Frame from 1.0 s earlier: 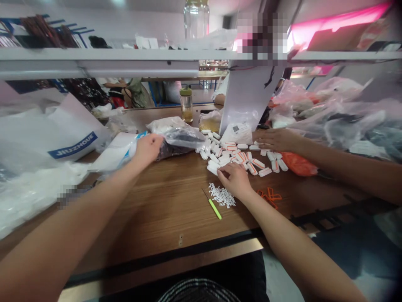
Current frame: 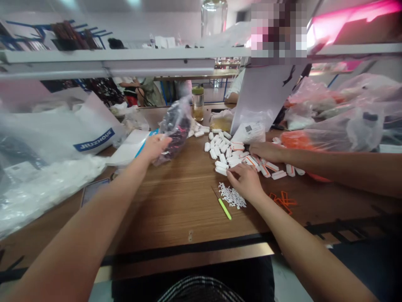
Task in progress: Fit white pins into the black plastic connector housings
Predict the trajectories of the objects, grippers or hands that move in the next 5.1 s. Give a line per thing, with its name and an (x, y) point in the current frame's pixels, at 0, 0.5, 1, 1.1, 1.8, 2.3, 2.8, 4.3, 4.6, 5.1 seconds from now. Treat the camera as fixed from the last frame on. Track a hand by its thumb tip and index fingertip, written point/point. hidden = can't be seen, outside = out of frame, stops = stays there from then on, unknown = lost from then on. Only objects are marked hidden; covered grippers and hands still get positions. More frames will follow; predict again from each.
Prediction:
clear bag of black housings: (173, 131) (193, 147) (191, 148) (191, 148) (191, 148) (191, 148) (189, 146) (191, 149) (191, 149) (190, 144)
round black and yellow tape roll: hidden hidden hidden hidden (123, 177) (116, 143) (133, 158) stops
blade with black handle: hidden hidden (261, 141) (261, 141) (261, 141) (249, 133) (209, 153) hidden (233, 153) (220, 148)
right hand: (228, 172)/(228, 174) (229, 172)/(229, 175) (228, 173)/(228, 175) (228, 173)/(229, 175) (247, 157)/(248, 144) (252, 137)/(253, 140) (211, 153)/(215, 160) (238, 162)/(237, 163) (234, 157)/(235, 157) (220, 157)/(222, 156)

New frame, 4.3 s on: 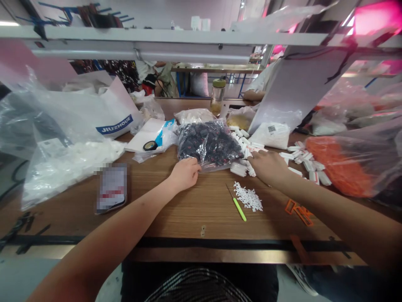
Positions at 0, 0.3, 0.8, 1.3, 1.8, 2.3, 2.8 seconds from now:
blade with black handle: hidden (255, 153) (239, 146) (247, 141) (247, 143) (274, 159) (282, 166)
black connector housing: hidden hidden hidden hidden hidden (224, 188) (207, 199)
left hand: (196, 170)/(199, 173) (214, 165)/(213, 156) (212, 145)/(213, 146) (233, 153)/(230, 153) (231, 158)/(233, 155) (224, 192)/(222, 188) (215, 205)/(214, 195)
right hand: (258, 163)/(256, 164) (254, 157)/(254, 157) (237, 155)/(239, 155) (243, 149)/(242, 150) (243, 151)/(241, 151) (267, 163)/(270, 164) (274, 168)/(278, 169)

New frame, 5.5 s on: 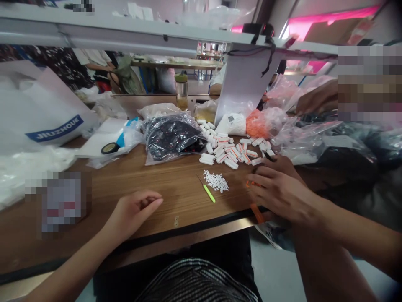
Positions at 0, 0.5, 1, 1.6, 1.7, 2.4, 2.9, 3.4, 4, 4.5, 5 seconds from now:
blade with black handle: hidden (263, 208) (191, 216) (137, 157) (137, 155) (136, 158) stops
green-handled awl: (208, 191) (208, 191) (208, 191) (208, 191) (208, 191) (206, 192) (214, 185) (196, 202) (190, 196) stops
left hand: (162, 202)/(161, 200) (177, 225)/(182, 224) (183, 234)/(184, 240) (132, 159)/(131, 161) (132, 157)/(130, 159) (149, 179)/(150, 180) (151, 179)/(151, 181) (152, 181)/(153, 181) (157, 184)/(159, 185) (158, 184)/(160, 186) (162, 188)/(163, 189)

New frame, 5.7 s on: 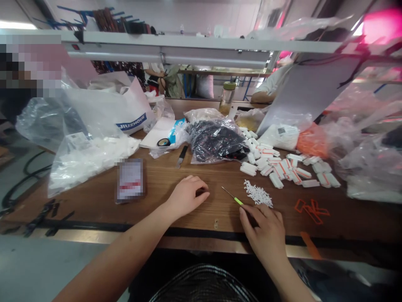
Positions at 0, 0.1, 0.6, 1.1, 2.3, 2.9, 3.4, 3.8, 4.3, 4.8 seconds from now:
green-handled awl: (238, 201) (239, 202) (249, 203) (249, 199) (249, 199) (249, 199) (235, 194) (227, 181) (226, 169) (218, 175)
black connector housing: hidden hidden (299, 206) (299, 206) (206, 191) stops
left hand: (208, 193)/(208, 192) (208, 194)/(208, 192) (211, 193)/(212, 194) (281, 217)/(277, 206) (206, 193)/(207, 185) (208, 195)/(207, 187) (205, 196)/(206, 194) (206, 194)/(208, 193) (206, 194)/(208, 191) (207, 196)/(209, 194)
right hand: (242, 211)/(241, 207) (243, 211)/(243, 206) (251, 217)/(248, 211) (298, 242)/(298, 236) (253, 178)/(251, 180) (255, 179)/(253, 182) (238, 196)/(244, 198) (234, 187)/(233, 186) (228, 173)/(229, 173) (226, 171)/(224, 181)

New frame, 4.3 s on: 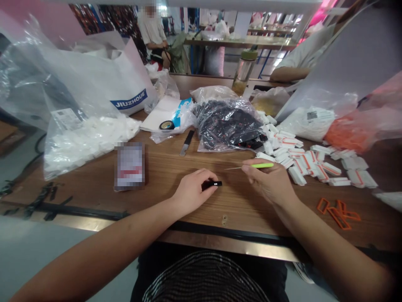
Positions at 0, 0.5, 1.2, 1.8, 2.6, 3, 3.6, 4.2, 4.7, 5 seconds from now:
green-handled awl: (254, 166) (243, 175) (241, 175) (242, 177) (242, 177) (240, 178) (241, 176) (241, 180) (243, 177) (242, 176)
right hand: (244, 166)/(244, 165) (242, 164)/(237, 174) (239, 166)/(235, 176) (236, 170)/(232, 180) (239, 168)/(234, 177) (237, 170)/(232, 179) (240, 168)/(235, 177) (235, 175)/(232, 182) (241, 169)/(235, 178) (240, 169)/(234, 178)

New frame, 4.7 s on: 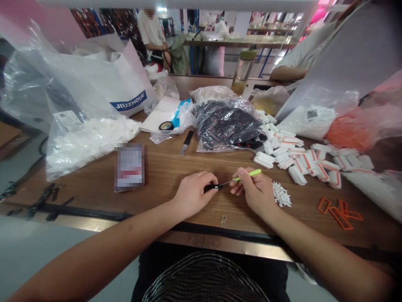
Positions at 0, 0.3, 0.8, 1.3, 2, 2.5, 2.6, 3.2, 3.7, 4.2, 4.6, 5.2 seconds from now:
green-handled awl: (241, 177) (240, 176) (241, 179) (273, 160) (300, 173) (294, 179) (293, 178) (293, 173) (280, 181) stops
black connector housing: (212, 187) (212, 187) (212, 187) (213, 186) (209, 176) (216, 177) (219, 177) (216, 173) (216, 172) (216, 171) (217, 171) (219, 171)
black connector housing: hidden hidden hidden hidden hidden hidden hidden hidden hidden (245, 143) (237, 180) (229, 201)
left hand: (215, 189)/(216, 187) (215, 189)/(215, 187) (214, 190)/(215, 187) (214, 188)/(215, 186) (211, 178)/(213, 175) (215, 178)/(219, 175) (215, 178)/(220, 175) (217, 176)/(219, 173) (214, 175)/(216, 171) (215, 175)/(215, 172) (231, 189)/(230, 171) (234, 213)/(238, 200)
right hand: (239, 169)/(234, 178) (238, 169)/(233, 178) (236, 174)/(231, 181) (265, 155)/(258, 163) (286, 172)/(281, 170) (286, 182)/(281, 172) (285, 180)/(281, 170) (292, 174)/(287, 175) (274, 164)/(270, 163) (247, 146)/(245, 142) (244, 176)/(233, 163) (233, 201)/(220, 174)

